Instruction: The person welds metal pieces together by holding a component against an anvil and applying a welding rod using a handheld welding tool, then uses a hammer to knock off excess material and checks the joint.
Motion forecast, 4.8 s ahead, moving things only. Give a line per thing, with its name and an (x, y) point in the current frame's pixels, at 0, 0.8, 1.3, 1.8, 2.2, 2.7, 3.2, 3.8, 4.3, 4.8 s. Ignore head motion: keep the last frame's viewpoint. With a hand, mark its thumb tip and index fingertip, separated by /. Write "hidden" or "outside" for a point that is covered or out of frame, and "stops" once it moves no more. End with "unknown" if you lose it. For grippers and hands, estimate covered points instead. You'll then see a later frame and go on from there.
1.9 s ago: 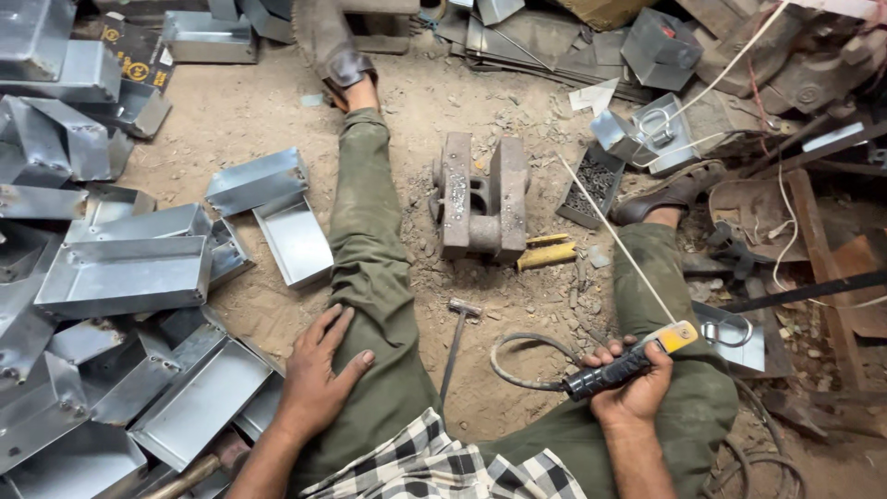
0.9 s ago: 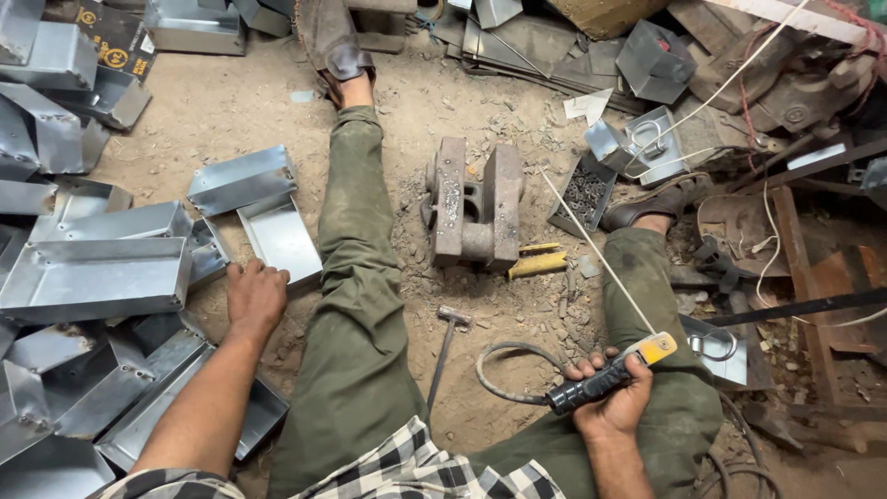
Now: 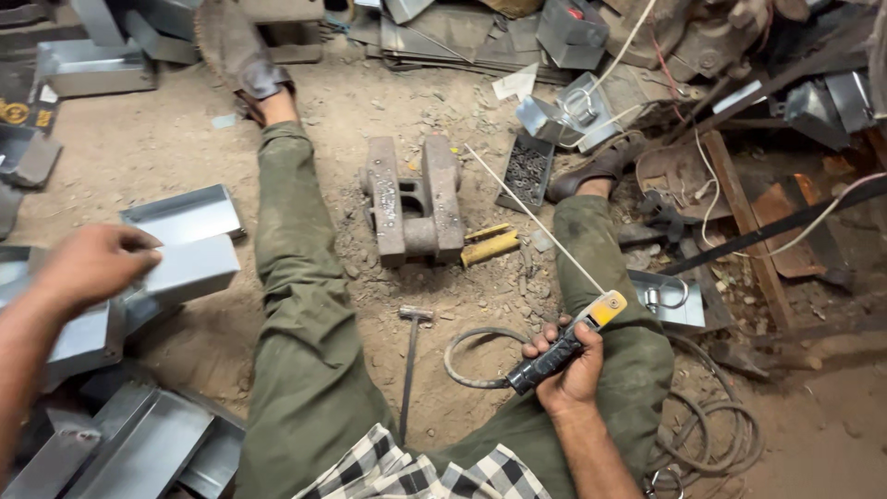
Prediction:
galvanized metal box: (183, 272) (391, 175) (418, 176) (411, 175) stops
yellow and black welding electrode holder with rod: (568, 344) (596, 348) (595, 350) (584, 359) (582, 375) (579, 373) stops
left hand: (162, 258)/(158, 249) (451, 173)/(451, 171) (449, 201)/(440, 153) (386, 177)/(414, 152) (396, 208)/(400, 158) (381, 186)/(385, 155) stops
right hand: (581, 327)/(565, 323) (592, 345)/(588, 334) (571, 350)/(586, 337) (548, 362)/(571, 347) (546, 379)/(569, 362) (542, 378)/(564, 365) stops

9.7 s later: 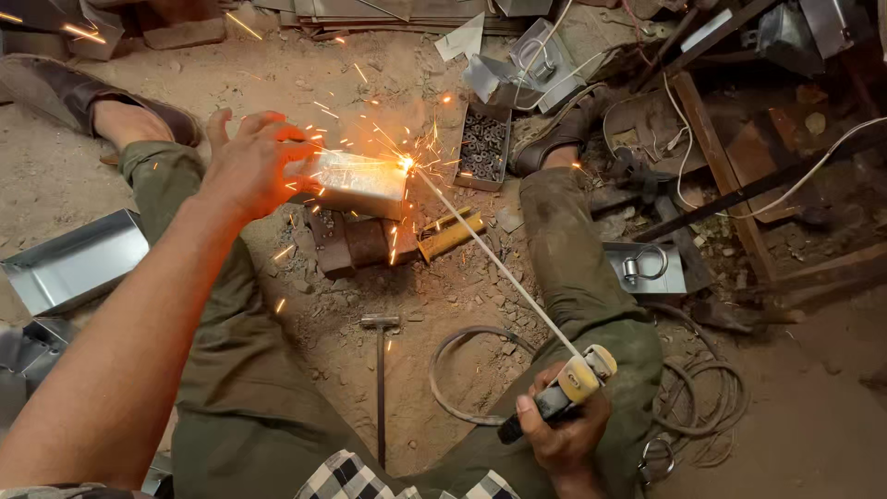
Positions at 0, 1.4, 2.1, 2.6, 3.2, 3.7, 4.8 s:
left hand: (315, 187)/(311, 159) (311, 191)/(313, 153) (315, 186)/(317, 156) (315, 191)/(313, 156) (421, 399)/(431, 349) (485, 491)/(497, 435) (483, 497)/(501, 443)
right hand: (524, 398)/(545, 383) (524, 399)/(546, 386) (519, 394)/(540, 387) (531, 401)/(555, 382) (523, 418)/(546, 397) (516, 405)/(537, 397) (522, 412)/(548, 392)

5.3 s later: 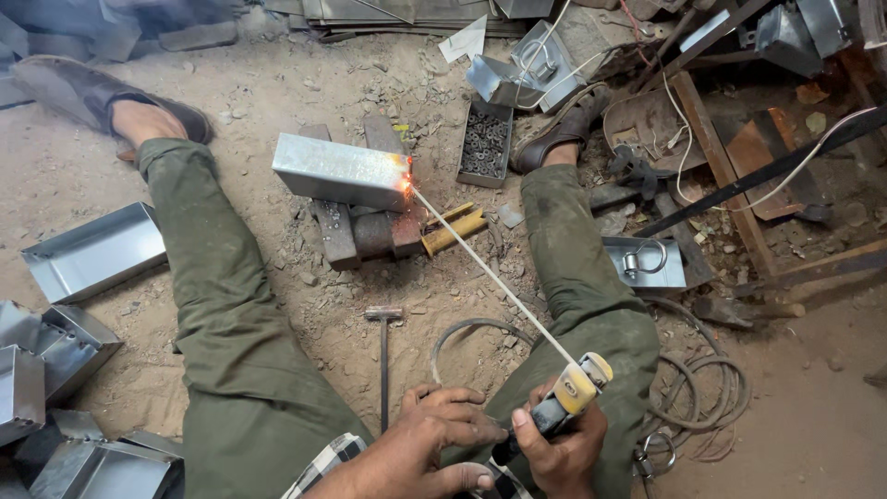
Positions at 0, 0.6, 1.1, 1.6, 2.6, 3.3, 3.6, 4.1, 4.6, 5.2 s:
yellow and black welding electrode holder with rod: (557, 406) (556, 407) (562, 407) (566, 404) (565, 386) (566, 385) (567, 393) (564, 360) (481, 264) (477, 275)
left hand: (485, 491)/(498, 448) (486, 488)/(509, 445) (487, 490)/(502, 448) (466, 452)/(475, 404) (341, 219)/(337, 205) (318, 171)/(325, 176) (315, 191)/(329, 169) (371, 312)/(359, 271) (360, 309)/(353, 278) (362, 309)/(360, 284)
right hand: (518, 413)/(541, 404) (524, 414)/(541, 398) (525, 415)/(550, 395) (528, 412)/(548, 393) (527, 401)/(547, 379) (525, 401)/(546, 378) (525, 404)/(547, 382) (565, 343)/(557, 337) (492, 239)/(484, 248) (497, 249)/(482, 259)

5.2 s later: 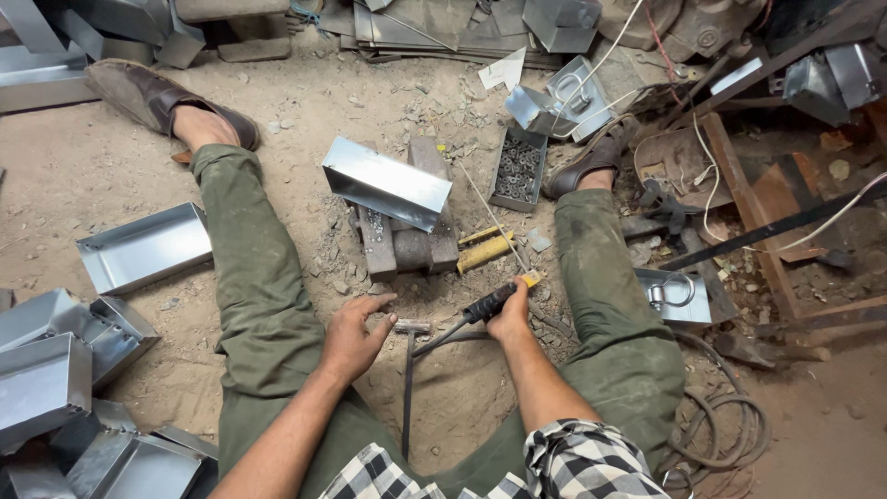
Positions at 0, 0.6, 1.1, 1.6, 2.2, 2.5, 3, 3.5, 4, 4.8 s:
galvanized metal box: (387, 183) (387, 183) (387, 183) (387, 183) (387, 183) (387, 183) (387, 183) (387, 183) (396, 178) (412, 192)
yellow and black welding electrode holder with rod: (500, 297) (501, 296) (519, 271) (533, 267) (540, 254) stops
small metal hammer: (407, 383) (407, 383) (407, 383) (407, 383) (407, 383) (410, 378) (402, 362) (483, 292) (504, 276) (509, 234)
left hand: (393, 318)/(393, 294) (392, 321)/(394, 303) (394, 321)/(395, 303) (396, 316)/(397, 301) (397, 310)/(379, 318) (388, 303)/(377, 314) (377, 295)/(367, 305) (338, 217)/(292, 177) (341, 166)/(348, 140) (361, 153)/(359, 148)
right hand: (519, 274)/(504, 282) (506, 274)/(499, 283) (517, 252)/(518, 261) (532, 250)/(545, 251) (396, 352)/(410, 350) (405, 364)/(417, 353) (401, 347)/(410, 342) (479, 275)/(468, 282) (493, 276)/(486, 261) (502, 252)/(493, 218)

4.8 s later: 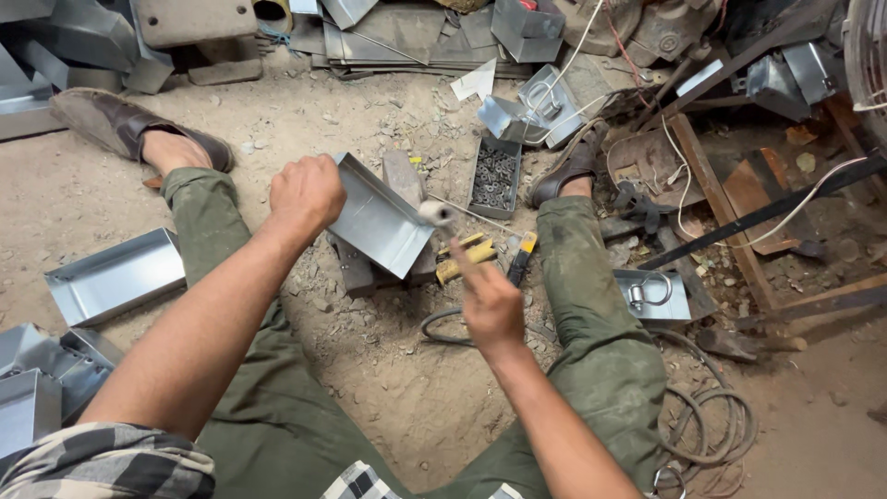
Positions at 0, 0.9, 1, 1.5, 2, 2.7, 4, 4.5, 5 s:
galvanized metal box: (377, 216) (352, 213) (354, 216) (364, 214) (364, 217) (370, 229) stops
yellow and black welding electrode holder with rod: (520, 262) (520, 262) (520, 262) (520, 262) (520, 262) (520, 262) (571, 242) (611, 365) (639, 417)
small metal hammer: (463, 266) (492, 260) (492, 256) (484, 255) (468, 227) (432, 360) (437, 421) stops
left hand: (323, 178)/(321, 173) (297, 211)/(299, 188) (305, 211)/(301, 194) (373, 252)/(328, 196) (398, 231)/(380, 188) (427, 269)/(412, 212) (489, 391)/(485, 335) (492, 390)/(490, 380) (433, 311)/(418, 308)
right hand: (473, 273)/(460, 240) (492, 275)/(494, 241) (490, 275)/(492, 241) (481, 273)/(480, 239) (458, 248)/(453, 208) (422, 368)/(429, 332) (564, 250)/(561, 254) (623, 389)/(624, 353) (596, 432)/(639, 385)

